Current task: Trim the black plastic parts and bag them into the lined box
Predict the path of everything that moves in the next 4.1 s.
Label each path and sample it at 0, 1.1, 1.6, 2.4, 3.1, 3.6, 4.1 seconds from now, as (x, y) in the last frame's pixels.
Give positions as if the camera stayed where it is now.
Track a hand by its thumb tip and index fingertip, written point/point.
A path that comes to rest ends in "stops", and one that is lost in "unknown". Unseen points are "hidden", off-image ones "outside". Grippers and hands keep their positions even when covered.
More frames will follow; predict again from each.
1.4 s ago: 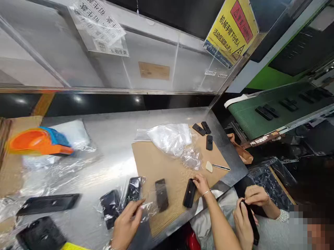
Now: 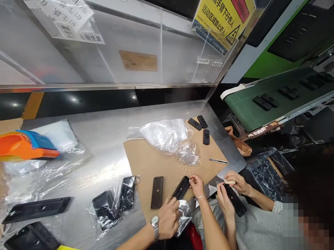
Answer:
clear plastic bag: (183, 215) (185, 198) (185, 198) (185, 198) (186, 201) (186, 201) (186, 197)
left hand: (179, 222)/(178, 219) (177, 206)/(181, 206) (178, 206)/(182, 205) (180, 207)/(182, 205) (179, 206)/(181, 205) (179, 206)/(181, 205) (182, 201)/(183, 202)
right hand: (189, 181)/(189, 179) (188, 180)/(187, 179) (189, 180)/(187, 179) (189, 177)/(187, 180) (188, 177)/(187, 179) (188, 177)/(187, 179) (190, 170)/(189, 171)

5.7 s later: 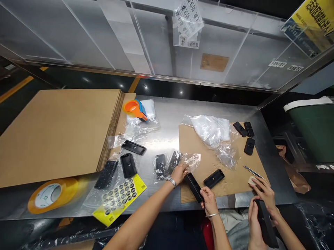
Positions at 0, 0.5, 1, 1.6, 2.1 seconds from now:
clear plastic bag: (192, 161) (189, 164) (197, 187) (189, 182) (167, 187)
black plastic shell: (194, 187) (194, 185) (197, 189) (190, 181) (169, 186)
left hand: (186, 170)/(190, 167) (192, 176)/(193, 177) (194, 185)/(196, 187) (180, 177)/(186, 178) (169, 187)/(166, 181)
right hand: (252, 186)/(249, 185) (197, 188)/(197, 186) (201, 183)/(201, 188) (196, 184)/(197, 188) (177, 195)/(178, 189)

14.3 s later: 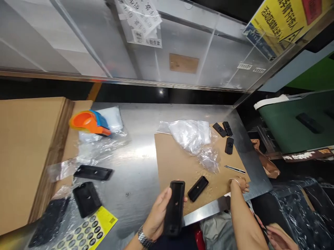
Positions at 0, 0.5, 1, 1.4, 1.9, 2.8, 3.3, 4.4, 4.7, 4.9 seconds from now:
black plastic shell: (175, 208) (168, 203) (161, 229) outside outside outside (147, 217) (159, 207) (169, 185) (173, 181)
beige sponge block: hidden (181, 208) (165, 219) outside (166, 220) (163, 217) outside (188, 191) (205, 185) (213, 181)
left hand: (173, 188)/(179, 187) (173, 186)/(174, 184) (165, 249)/(171, 204) outside outside/(168, 241) (152, 206)/(168, 229) (143, 192)/(152, 202) (170, 189)/(172, 182) (174, 173)/(180, 172) (179, 173)/(178, 167)

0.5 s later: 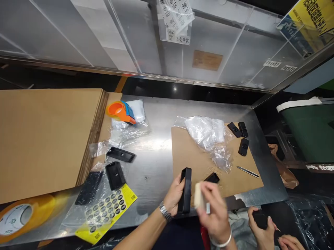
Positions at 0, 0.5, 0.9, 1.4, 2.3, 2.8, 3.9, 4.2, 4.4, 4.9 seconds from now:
black plastic shell: (185, 190) (181, 210) (170, 234) (164, 240) (169, 233) (167, 199) (174, 194) (184, 176) (186, 173) (181, 170)
beige sponge block: (198, 196) (187, 201) (179, 244) (188, 202) (184, 200) (165, 231) (201, 184) (217, 182) (225, 180) (221, 196)
left hand: (190, 176)/(190, 175) (187, 226)/(190, 191) outside/(186, 231) (156, 231)/(189, 220) (173, 190)/(187, 212) (163, 177)/(172, 187) (184, 179)/(187, 173) (189, 165)/(193, 166) (193, 166)/(192, 161) (213, 189)/(210, 174)
right hand: (198, 203)/(200, 182) (191, 211)/(183, 189) outside/(174, 220) (193, 212)/(185, 190) (184, 210)/(175, 194) (171, 238)/(159, 221) (208, 176)/(202, 173) unknown

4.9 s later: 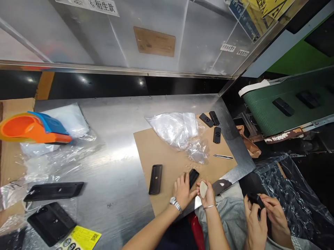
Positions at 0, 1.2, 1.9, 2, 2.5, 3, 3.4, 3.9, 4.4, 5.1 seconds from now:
black plastic shell: (191, 179) (174, 242) outside outside (168, 200) (180, 174) (173, 187) (173, 187) (173, 187) hidden
black plastic shell: (217, 135) (217, 135) (217, 135) (217, 135) (217, 135) (217, 134) (187, 160) (172, 202) (170, 222) (168, 207)
beige sponge block: (203, 189) (187, 203) (162, 215) (171, 193) (199, 174) (196, 176) (194, 178) (181, 196) (182, 202) (173, 211)
left hand: (194, 186)/(189, 172) (165, 201)/(182, 195) (154, 198)/(166, 183) (162, 198)/(171, 186) (170, 178)/(169, 175) (180, 170)/(175, 163) (194, 162)/(191, 154) (180, 201)/(185, 197) (168, 209)/(179, 192) (168, 177)/(177, 182)
right hand: (206, 180)/(202, 181) (189, 213)/(188, 191) (171, 221)/(164, 207) (171, 205)/(164, 192) (201, 175)/(198, 168) (217, 137)/(219, 139) (191, 176)/(195, 163) (182, 205)/(173, 195) (182, 212)/(180, 197) (169, 223)/(160, 212)

